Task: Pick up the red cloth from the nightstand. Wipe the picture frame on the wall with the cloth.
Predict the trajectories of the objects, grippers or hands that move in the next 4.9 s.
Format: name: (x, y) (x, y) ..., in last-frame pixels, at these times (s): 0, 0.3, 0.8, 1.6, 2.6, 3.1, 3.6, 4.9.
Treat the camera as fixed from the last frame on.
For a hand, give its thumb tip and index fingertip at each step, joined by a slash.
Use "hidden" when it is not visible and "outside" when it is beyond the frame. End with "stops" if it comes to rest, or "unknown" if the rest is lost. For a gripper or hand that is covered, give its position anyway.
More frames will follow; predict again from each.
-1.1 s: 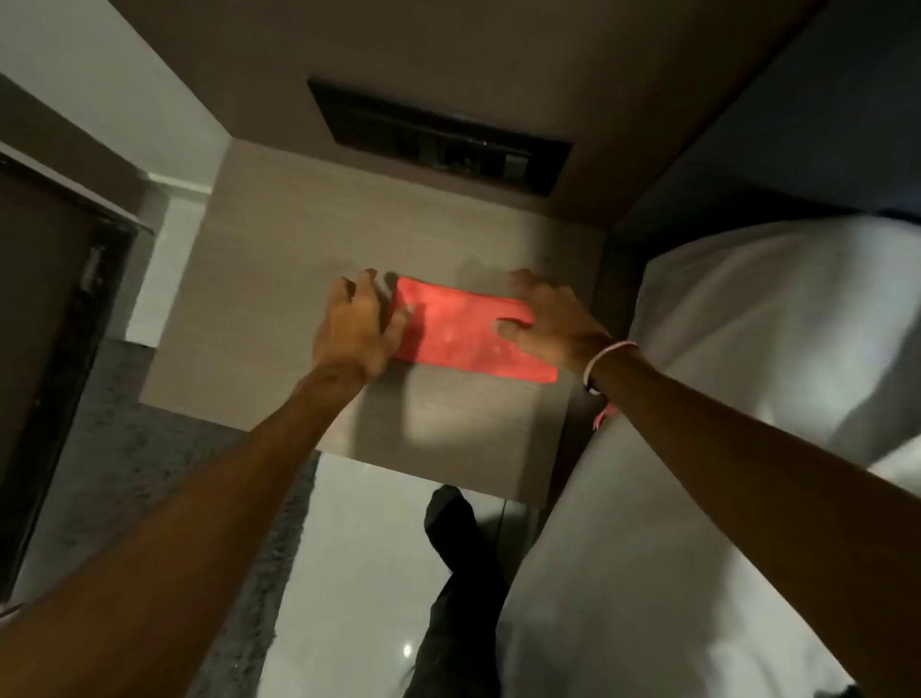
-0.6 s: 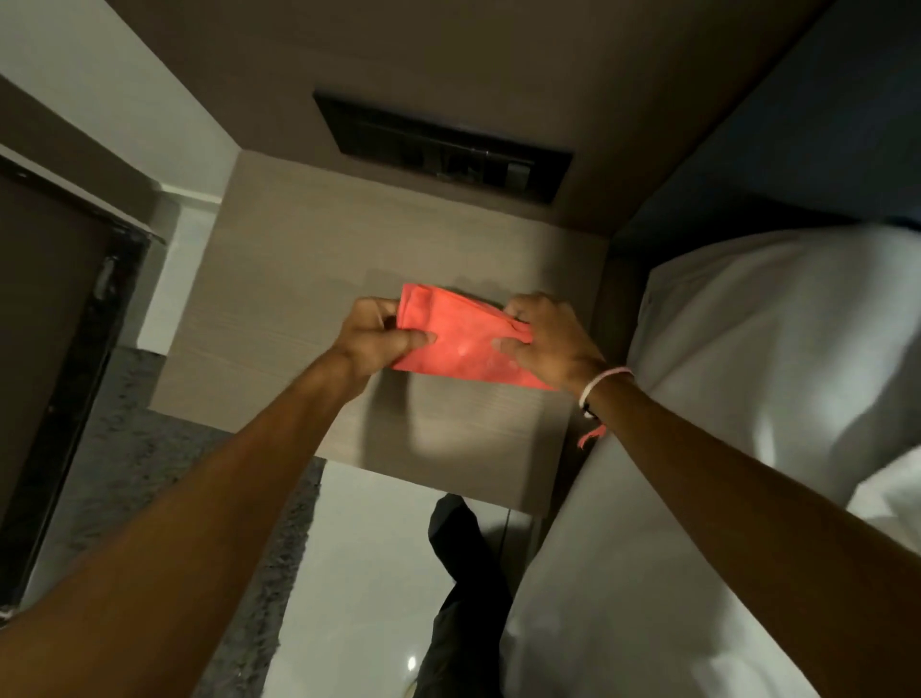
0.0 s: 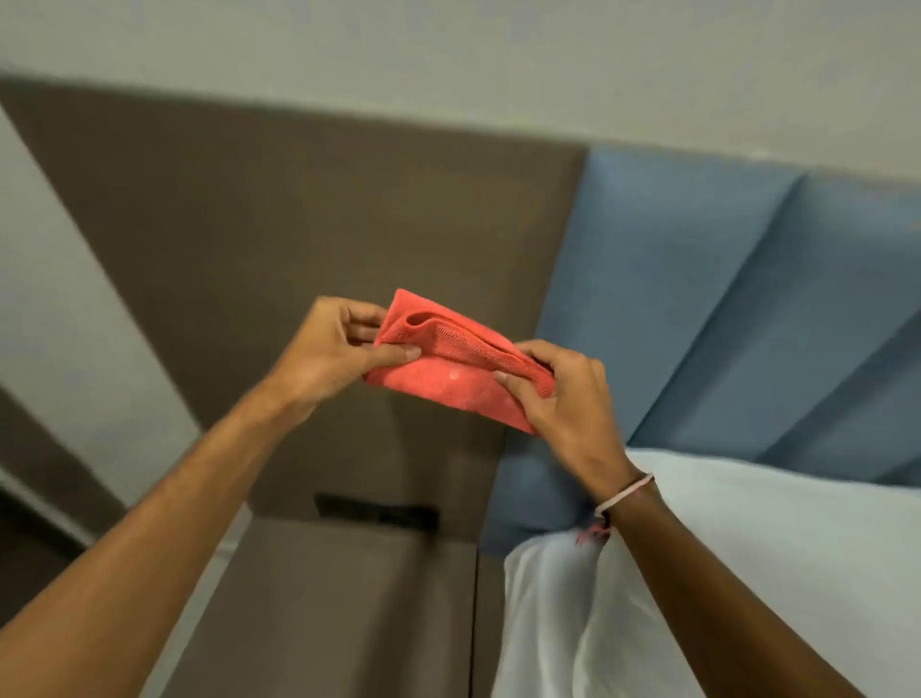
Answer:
red cloth: (460, 363) outside hidden hidden outside hidden hidden outside
left hand: (424, 354)/(425, 327) outside unknown
right hand: (508, 362)/(506, 346) outside unknown

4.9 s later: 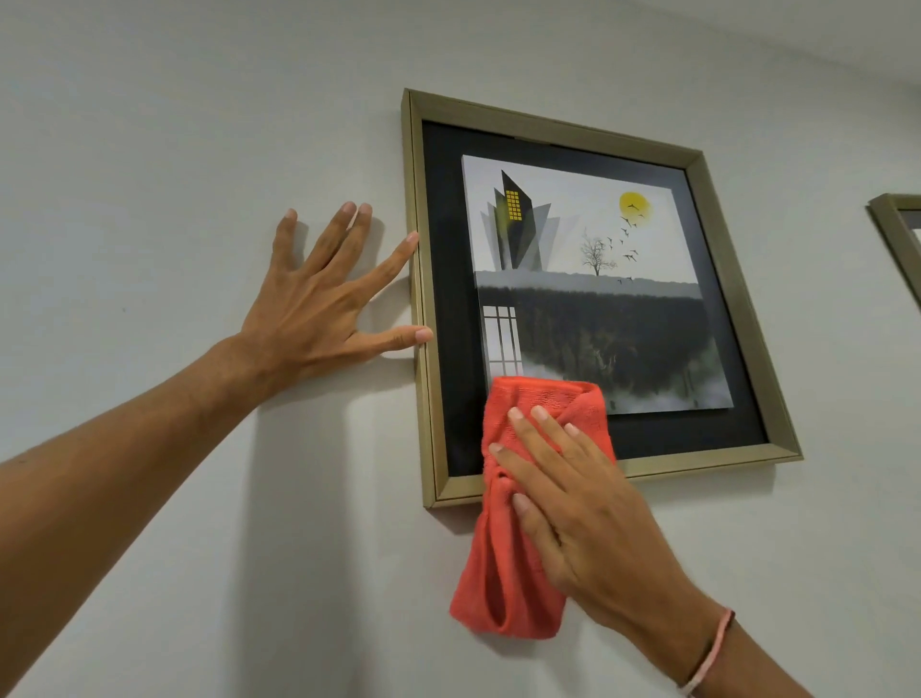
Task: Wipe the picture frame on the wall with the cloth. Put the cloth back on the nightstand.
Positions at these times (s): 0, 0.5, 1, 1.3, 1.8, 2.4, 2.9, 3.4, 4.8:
red cloth: (525, 501) (631, 488) (470, 511) (476, 516) (536, 500) (561, 489) (456, 515) (471, 522) hidden
left hand: (418, 333)/(409, 230) (422, 333)/(411, 229) (421, 332)/(411, 230) (420, 334)/(410, 230) (422, 332)/(410, 229) (419, 333)/(410, 231) (418, 332)/(407, 231) (397, 332)/(375, 252) unknown
right hand: (521, 492)/(500, 443) (624, 469)/(607, 423) (452, 489)/(457, 438) (469, 527)/(472, 463) (552, 494)/(539, 441) (568, 479)/(565, 434) (473, 483)/(453, 448) (473, 452)/(487, 391) unknown

